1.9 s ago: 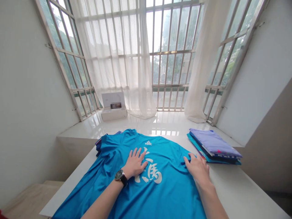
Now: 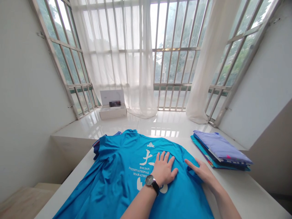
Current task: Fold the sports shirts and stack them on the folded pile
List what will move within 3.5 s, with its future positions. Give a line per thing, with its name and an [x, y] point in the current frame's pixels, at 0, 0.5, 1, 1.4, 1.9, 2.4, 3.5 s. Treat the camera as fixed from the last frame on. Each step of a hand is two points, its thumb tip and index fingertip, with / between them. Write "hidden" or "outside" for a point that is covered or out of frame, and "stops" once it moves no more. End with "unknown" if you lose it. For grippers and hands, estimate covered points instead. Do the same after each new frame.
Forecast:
right hand: [185, 160]/[188, 163] [203, 153]/[202, 152] [196, 152]/[196, 152] [187, 155]/[181, 152] [180, 151]/[178, 146] [179, 144]/[178, 147] [187, 177]/[186, 174]

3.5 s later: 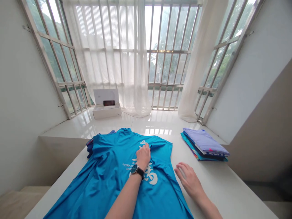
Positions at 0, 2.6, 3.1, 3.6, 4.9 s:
turquoise marathon T-shirt with white print: [139, 174] [134, 183] [134, 184] [133, 182] [145, 172]
left hand: [148, 148]/[148, 148] [159, 156]/[158, 154] [159, 151]/[158, 150] [149, 160]/[146, 151] [151, 146]/[151, 144]

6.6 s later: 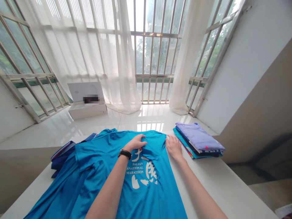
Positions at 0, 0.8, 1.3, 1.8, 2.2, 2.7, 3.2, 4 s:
turquoise marathon T-shirt with white print: [135, 173] [134, 174] [134, 175] [134, 177] [134, 175] [134, 177] [139, 197] [140, 204]
left hand: [147, 143]/[147, 137] [149, 151]/[145, 133] [145, 145]/[145, 133] unknown
right hand: [168, 139]/[167, 135] [164, 133]/[164, 134] [163, 140]/[162, 139] [155, 164]/[152, 157] [157, 189]/[156, 166] [171, 205]/[167, 179] [160, 185]/[160, 169] [173, 218]/[174, 186]

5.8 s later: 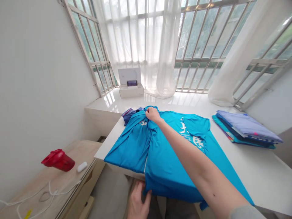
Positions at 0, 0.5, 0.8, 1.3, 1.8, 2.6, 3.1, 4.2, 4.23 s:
turquoise marathon T-shirt with white print: [180, 152] [189, 153] [188, 152] [188, 150] stops
right hand: [146, 111]/[147, 112] [173, 110]/[175, 111] [180, 112]/[179, 112] [184, 119]/[182, 118] [184, 118]/[182, 117] [187, 122]/[186, 120] [187, 120]/[186, 119] [194, 129]/[191, 131] [193, 129]/[191, 131]

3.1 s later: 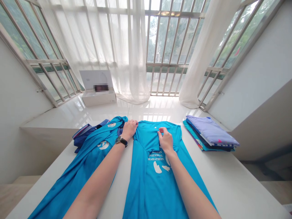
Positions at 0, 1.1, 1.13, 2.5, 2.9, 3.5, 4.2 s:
turquoise marathon T-shirt with white print: [161, 170] [160, 171] [160, 171] [160, 168] [161, 168] [160, 169] [168, 199]
left hand: [137, 125]/[137, 125] [155, 136]/[154, 129] [155, 135]/[154, 129] [153, 130]/[153, 128] [136, 127]/[137, 124] [137, 125]/[139, 122] outside
right hand: [159, 132]/[158, 130] [164, 144]/[163, 146] [164, 144]/[162, 146] [162, 149]/[159, 151] [162, 149]/[160, 151] [162, 150]/[160, 151] [172, 179]/[168, 175]

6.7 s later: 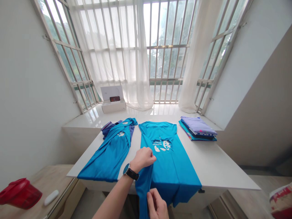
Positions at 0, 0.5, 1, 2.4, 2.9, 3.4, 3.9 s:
turquoise marathon T-shirt with white print: [163, 157] [164, 157] [164, 156] [163, 153] [162, 155] [159, 151] [160, 151]
left hand: [152, 157]/[151, 160] [154, 159]/[153, 163] [156, 173]/[155, 171] unknown

